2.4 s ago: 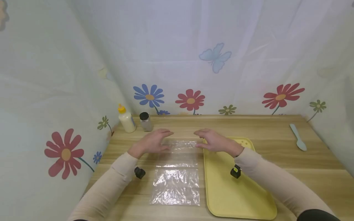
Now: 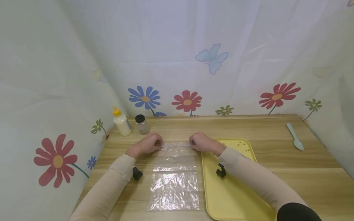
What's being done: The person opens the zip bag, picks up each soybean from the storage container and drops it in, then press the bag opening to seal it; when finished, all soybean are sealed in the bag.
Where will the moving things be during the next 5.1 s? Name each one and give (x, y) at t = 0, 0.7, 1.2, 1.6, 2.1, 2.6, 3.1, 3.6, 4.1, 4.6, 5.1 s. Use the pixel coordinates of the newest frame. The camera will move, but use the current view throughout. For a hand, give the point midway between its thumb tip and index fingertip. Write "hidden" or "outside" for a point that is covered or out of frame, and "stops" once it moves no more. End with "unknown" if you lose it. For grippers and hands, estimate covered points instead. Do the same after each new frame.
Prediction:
clear plastic zip bag: (175, 174) (175, 174) (175, 175) (175, 175) (176, 176) (177, 177) (178, 179) (178, 181) stops
left hand: (159, 146) (157, 147) (156, 145) (156, 145) (155, 146) (154, 150) (154, 154) (155, 157) stops
right hand: (187, 146) (187, 145) (188, 144) (189, 145) (189, 145) (190, 148) (191, 152) (194, 156) (194, 160) (183, 156) (176, 157)

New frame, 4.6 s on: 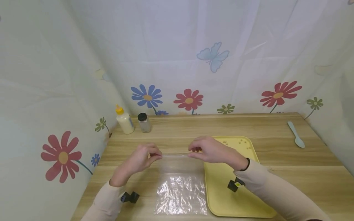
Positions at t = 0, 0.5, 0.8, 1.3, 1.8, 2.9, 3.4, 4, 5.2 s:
right hand: (185, 153) (178, 153) (176, 155) (179, 155) (180, 154) (181, 153) (181, 153) (181, 154) (183, 147)

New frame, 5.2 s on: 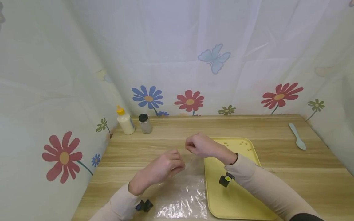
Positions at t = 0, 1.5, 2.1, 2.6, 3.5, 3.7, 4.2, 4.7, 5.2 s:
left hand: (181, 167) (179, 175) (181, 167) (176, 161) (173, 152) (173, 154) (170, 155) stops

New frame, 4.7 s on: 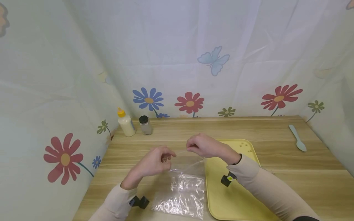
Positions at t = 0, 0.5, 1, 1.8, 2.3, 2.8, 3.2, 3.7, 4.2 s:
right hand: (184, 150) (185, 150) (188, 148) (195, 149) (199, 150) (204, 150) (206, 151) (207, 152) (207, 154)

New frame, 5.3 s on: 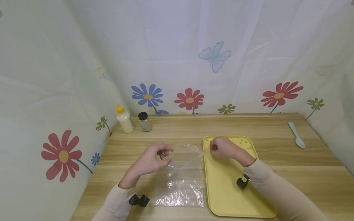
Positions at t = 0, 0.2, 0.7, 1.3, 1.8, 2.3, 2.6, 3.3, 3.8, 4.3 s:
soybean: hidden (211, 151) (210, 149) (206, 145) (205, 143) (202, 144) (199, 145) (194, 146) hidden hidden
right hand: (207, 150) (207, 148) (206, 146) (203, 143) (202, 143) (198, 144) (196, 146) (191, 148) (187, 149) (191, 148)

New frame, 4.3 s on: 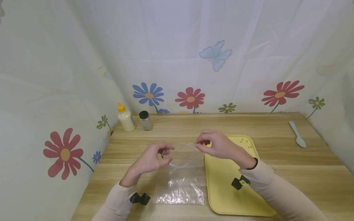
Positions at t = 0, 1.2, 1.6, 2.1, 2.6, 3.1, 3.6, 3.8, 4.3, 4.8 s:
soybean: hidden hidden hidden hidden hidden hidden hidden (217, 150) (214, 147) (209, 144)
right hand: (192, 146) (206, 145) (210, 145) (212, 147) (213, 148) (213, 149) (213, 149) (212, 149) (209, 146) (206, 144)

